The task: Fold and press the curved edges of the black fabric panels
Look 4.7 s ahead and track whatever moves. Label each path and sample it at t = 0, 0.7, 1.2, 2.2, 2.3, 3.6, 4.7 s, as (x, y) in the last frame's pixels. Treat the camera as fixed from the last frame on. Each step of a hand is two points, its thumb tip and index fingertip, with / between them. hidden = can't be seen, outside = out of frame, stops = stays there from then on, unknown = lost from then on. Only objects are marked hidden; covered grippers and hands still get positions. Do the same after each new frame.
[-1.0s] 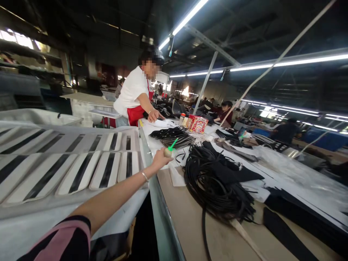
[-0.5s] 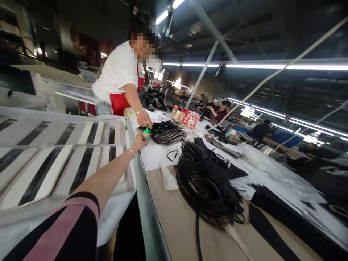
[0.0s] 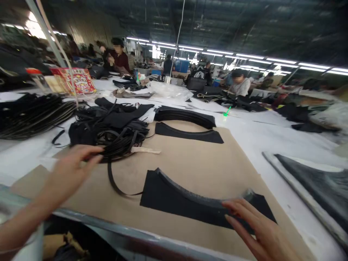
curved black fabric panel: (204, 209) (205, 206) (188, 204) (199, 203) (200, 204) (200, 203) (195, 203)
left hand: (118, 161)/(123, 157) (153, 177)/(160, 176) (154, 182)/(161, 179) (159, 172)/(159, 173) (159, 172)/(159, 173) (159, 170)/(162, 172) (153, 171)/(158, 166)
right hand: (228, 216)/(220, 204) (170, 181)/(166, 179) (165, 175)/(165, 179) (167, 178)/(166, 177) (168, 179)/(166, 176) (172, 192)/(165, 183) (164, 178)/(163, 173)

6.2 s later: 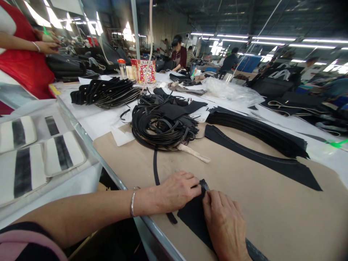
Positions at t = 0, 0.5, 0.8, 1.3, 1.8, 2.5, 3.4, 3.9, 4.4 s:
curved black fabric panel: (234, 243) (234, 244) (234, 244) (240, 249) outside outside outside (251, 260) outside
left hand: (195, 194)/(200, 192) (196, 194)/(199, 192) (196, 194)/(200, 191) (195, 193)/(203, 191) (205, 188)/(214, 187) (206, 185)/(210, 195) (195, 191)/(205, 197) (193, 192)/(205, 196) (200, 190)/(215, 197)
right hand: (209, 195)/(207, 202) (210, 194)/(208, 203) (209, 194)/(206, 203) (210, 203)/(205, 203) (216, 199)/(216, 189) (217, 203)/(211, 200) (217, 211)/(204, 193) (210, 205)/(201, 183) (216, 213)/(213, 188)

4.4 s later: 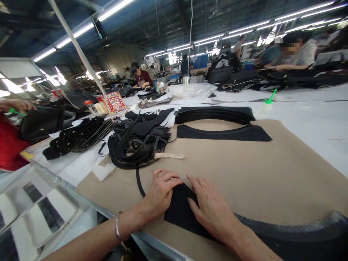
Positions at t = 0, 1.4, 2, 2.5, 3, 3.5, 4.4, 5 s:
curved black fabric panel: (242, 232) (268, 245) (274, 249) outside outside outside (256, 260) (250, 260)
left hand: (173, 185)/(186, 185) (189, 202)/(206, 204) (207, 221)/(223, 218) (207, 221)/(224, 219) (208, 227)/(221, 234) (206, 239)/(224, 229) (202, 222)/(219, 216) (218, 230)/(234, 226)
right hand: (193, 198)/(186, 179) (224, 216)/(217, 219) (237, 225)/(232, 230) (229, 232)/(220, 231) (233, 236)/(228, 237) (232, 238)/(225, 240) (227, 226)/(221, 226) (250, 245)/(239, 245)

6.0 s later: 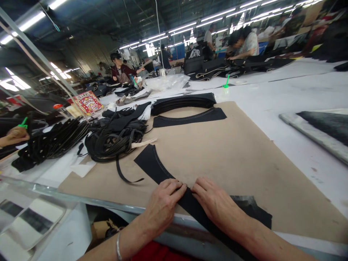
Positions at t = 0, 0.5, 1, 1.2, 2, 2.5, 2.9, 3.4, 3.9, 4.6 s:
curved black fabric panel: (190, 203) (193, 203) (194, 203) (188, 200) (186, 198) (187, 198) (187, 195) (189, 198) (190, 197) (191, 199)
left hand: (177, 196)/(189, 187) (182, 194)/(195, 189) (188, 205)/(200, 195) (183, 193)/(195, 191) (197, 201)/(206, 195) (205, 205)/(215, 198) (211, 204)/(220, 199) (223, 212)/(232, 203) (223, 213)/(235, 206) (228, 218)/(242, 208)
right hand: (196, 192)/(192, 197) (208, 200)/(204, 205) (207, 199)/(203, 203) (201, 195)/(198, 199) (216, 203)/(215, 208) (221, 205)/(221, 212) (228, 207)/(230, 212) (239, 210)/(239, 214) (251, 213)/(248, 219) (268, 218)/(248, 212)

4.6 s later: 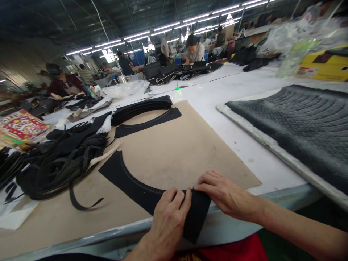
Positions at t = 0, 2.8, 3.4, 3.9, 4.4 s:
curved black fabric panel: (150, 199) (176, 163) (156, 127) (163, 124) (177, 117)
left hand: (182, 203)/(192, 190) (138, 167)/(142, 162) (130, 124)/(132, 121) unknown
right hand: (206, 190)/(194, 191) (195, 135)/(195, 138) (169, 109)/(171, 106) (193, 137)/(187, 135) unknown

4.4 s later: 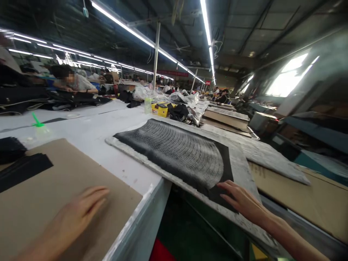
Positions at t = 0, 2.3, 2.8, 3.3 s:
curved black fabric panel: (226, 170) hidden hidden (213, 105)
left hand: (105, 200)/(113, 194) (216, 196)/(216, 191) (217, 195)/(217, 191) (192, 157)/(183, 151)

